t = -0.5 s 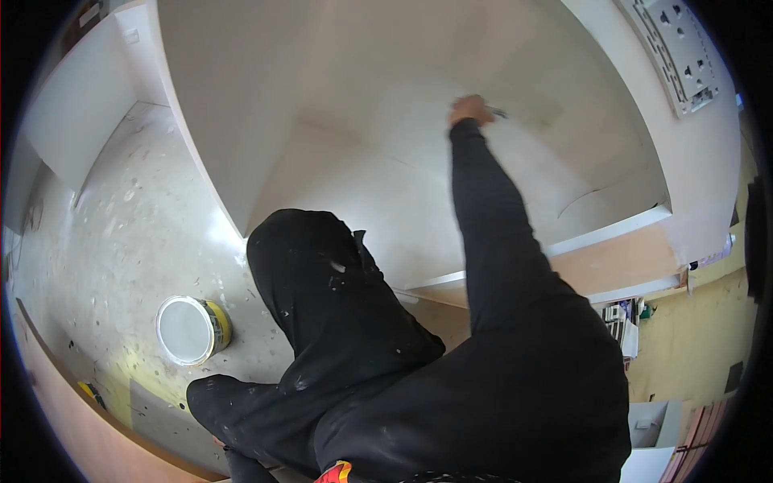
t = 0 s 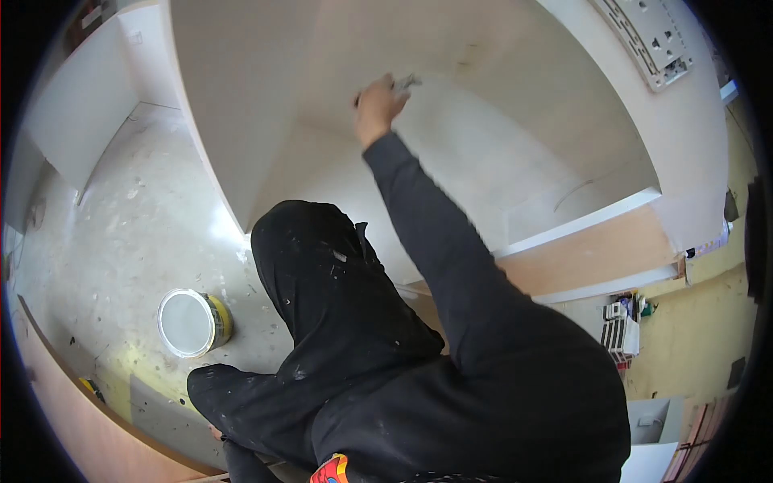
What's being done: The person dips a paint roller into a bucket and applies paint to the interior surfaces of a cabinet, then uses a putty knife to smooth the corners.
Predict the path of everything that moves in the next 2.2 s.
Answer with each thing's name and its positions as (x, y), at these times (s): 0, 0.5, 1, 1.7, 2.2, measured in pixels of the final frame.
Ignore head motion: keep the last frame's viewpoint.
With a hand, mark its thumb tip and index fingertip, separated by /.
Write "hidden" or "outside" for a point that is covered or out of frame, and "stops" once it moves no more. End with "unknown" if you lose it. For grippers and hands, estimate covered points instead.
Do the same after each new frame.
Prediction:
paint roller with fluffy white sleeve: (411, 82) (289, 48) (157, 374) (186, 326) (182, 327)
right hand: (398, 78)/(392, 79) (338, 199)/(348, 170) (149, 318)/(151, 314) (188, 317)/(191, 307) (187, 314)/(190, 309)

